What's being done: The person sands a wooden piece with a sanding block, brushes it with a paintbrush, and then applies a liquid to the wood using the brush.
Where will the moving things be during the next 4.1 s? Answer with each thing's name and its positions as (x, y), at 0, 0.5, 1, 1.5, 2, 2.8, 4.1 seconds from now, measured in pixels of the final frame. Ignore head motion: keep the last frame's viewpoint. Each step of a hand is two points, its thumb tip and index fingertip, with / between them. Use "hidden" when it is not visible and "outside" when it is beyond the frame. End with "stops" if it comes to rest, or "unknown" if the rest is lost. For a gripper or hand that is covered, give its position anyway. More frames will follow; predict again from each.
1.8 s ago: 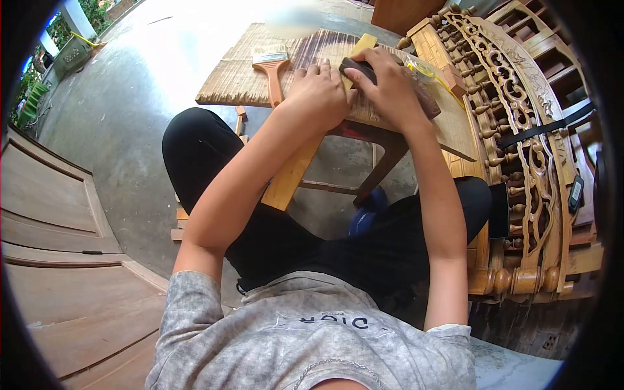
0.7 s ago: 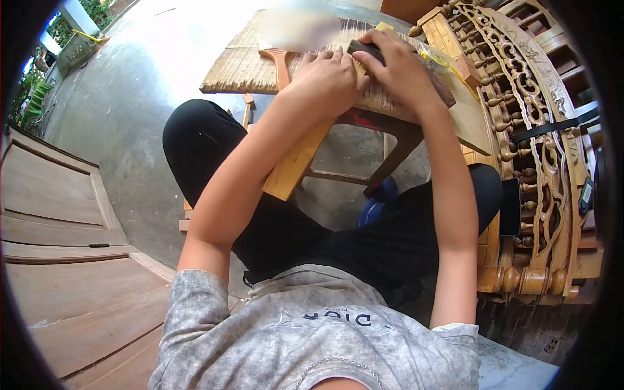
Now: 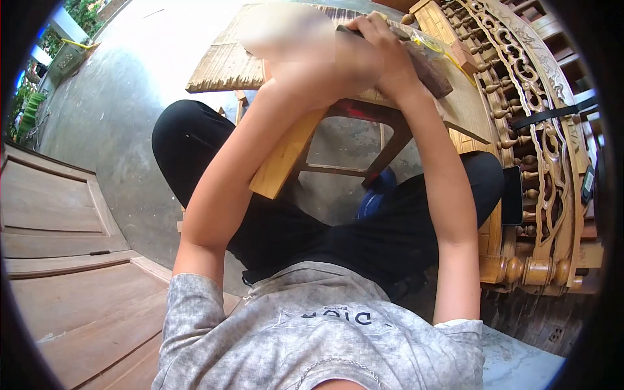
dark sanding block: (357, 36) (361, 40) (371, 42) (353, 38) (351, 34) (353, 38) (351, 33)
right hand: (344, 40)/(352, 27) (351, 43)/(357, 29) (357, 44)/(361, 32) (347, 40)/(354, 28) (345, 35)/(351, 24) (343, 34)/(345, 23) (346, 41)/(349, 29)

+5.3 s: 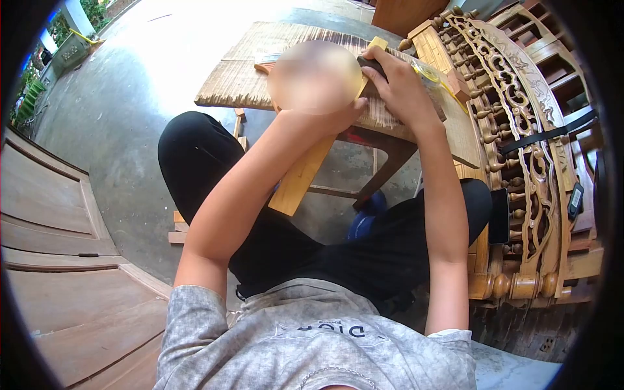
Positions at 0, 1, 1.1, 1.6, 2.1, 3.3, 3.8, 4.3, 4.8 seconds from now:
dark sanding block: (372, 67) (373, 76) (373, 76) (382, 78) (380, 77) stops
right hand: (366, 67)/(370, 58) (367, 76)/(372, 66) (368, 76)/(373, 65) (376, 78)/(379, 68) (373, 76)/(378, 66) (371, 77)/(375, 66) (372, 77)/(376, 68) stops

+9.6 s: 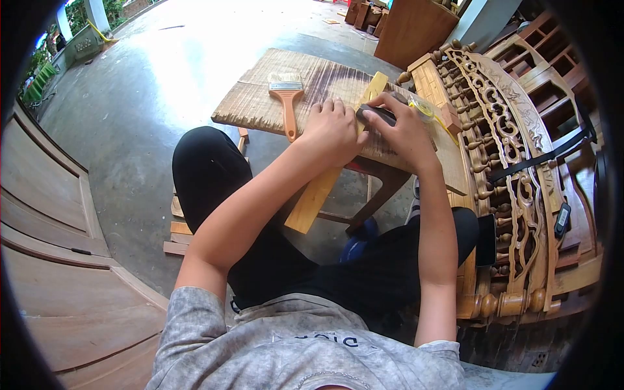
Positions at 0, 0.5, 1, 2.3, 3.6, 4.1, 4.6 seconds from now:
long yellow wooden strip: (338, 153) (339, 153) (340, 152) (337, 154) (337, 154) (344, 148) (341, 134)
dark sanding block: (375, 116) (373, 116) (372, 115) (382, 109) (393, 84) (382, 91) (396, 86)
left hand: (364, 133)/(343, 106) (366, 133)/(343, 105) (365, 133)/(342, 104) (367, 132)/(342, 104) (370, 130)/(345, 111) (372, 135)/(356, 122) (359, 119)/(358, 106)
right hand: (370, 115)/(376, 108) (369, 113)/(374, 107) (368, 113)/(373, 106) (375, 109)/(380, 100) (393, 94)/(391, 71) (381, 101)/(390, 71) (393, 93)/(404, 81)

